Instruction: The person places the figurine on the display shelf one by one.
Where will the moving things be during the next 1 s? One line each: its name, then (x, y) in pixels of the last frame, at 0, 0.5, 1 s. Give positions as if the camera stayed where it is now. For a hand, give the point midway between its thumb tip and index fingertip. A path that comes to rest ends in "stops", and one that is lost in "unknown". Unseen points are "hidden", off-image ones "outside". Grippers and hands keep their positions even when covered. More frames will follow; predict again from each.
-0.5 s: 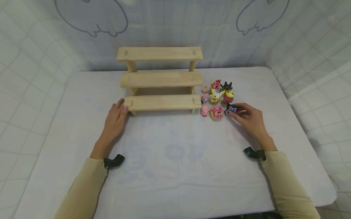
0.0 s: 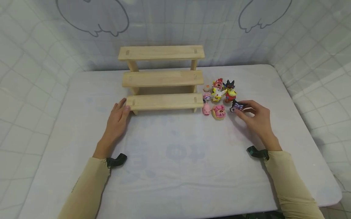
purple and black Kuromi figurine: (236, 106) (235, 104) (221, 94)
right hand: (233, 107) (232, 104) (218, 95)

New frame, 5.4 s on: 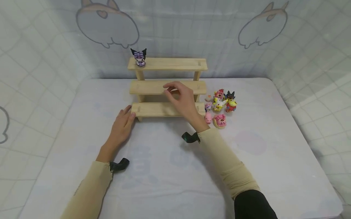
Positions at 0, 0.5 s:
right hand: (159, 88) (175, 96)

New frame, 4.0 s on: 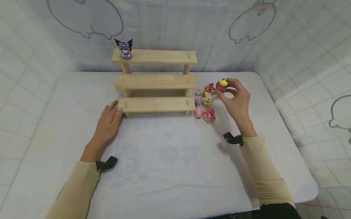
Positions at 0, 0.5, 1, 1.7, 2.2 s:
green alien figurine in red outfit: (222, 86) (208, 69) (188, 56) (168, 49) (160, 49)
right hand: (216, 85) (201, 68) (181, 56) (161, 49) (153, 49)

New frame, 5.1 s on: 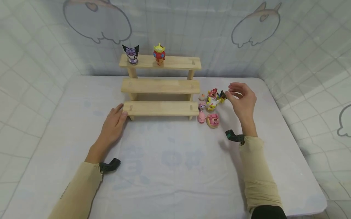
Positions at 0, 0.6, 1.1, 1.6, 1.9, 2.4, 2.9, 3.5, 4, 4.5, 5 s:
Pikachu figurine with dark hood: (222, 96) (223, 96) (223, 96) (226, 94) (229, 91) (229, 86) (227, 81) (214, 68) (198, 60) (187, 58) (185, 56)
right hand: (225, 87) (222, 95) (219, 97) (222, 95) (226, 92) (227, 87) (225, 83) (212, 70) (196, 60) (184, 58) (182, 55)

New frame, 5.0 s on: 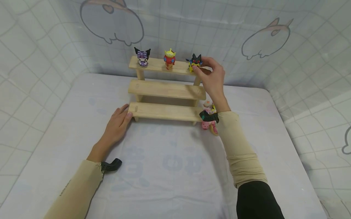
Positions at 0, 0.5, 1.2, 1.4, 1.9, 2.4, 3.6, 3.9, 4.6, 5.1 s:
pink bear figurine on tan base: (214, 130) (214, 130) (214, 130) (214, 130) (214, 130) (214, 130) (219, 127) (219, 127) (221, 126) (222, 124)
right hand: (192, 62) (197, 64) (217, 87) (220, 91) (224, 102) (224, 112) (212, 128) (212, 128) (215, 127) (216, 125)

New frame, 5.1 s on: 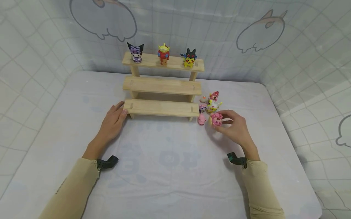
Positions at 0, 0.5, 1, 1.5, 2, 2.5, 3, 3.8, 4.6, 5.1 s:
pink bear figurine on tan base: (216, 119) (213, 117) (203, 113) (193, 106) (176, 100) (158, 93) (145, 85) (137, 84) stops
right hand: (211, 121) (207, 117) (199, 115) (187, 107) (170, 101) (151, 92) (137, 85) (130, 82) (130, 82) (153, 87)

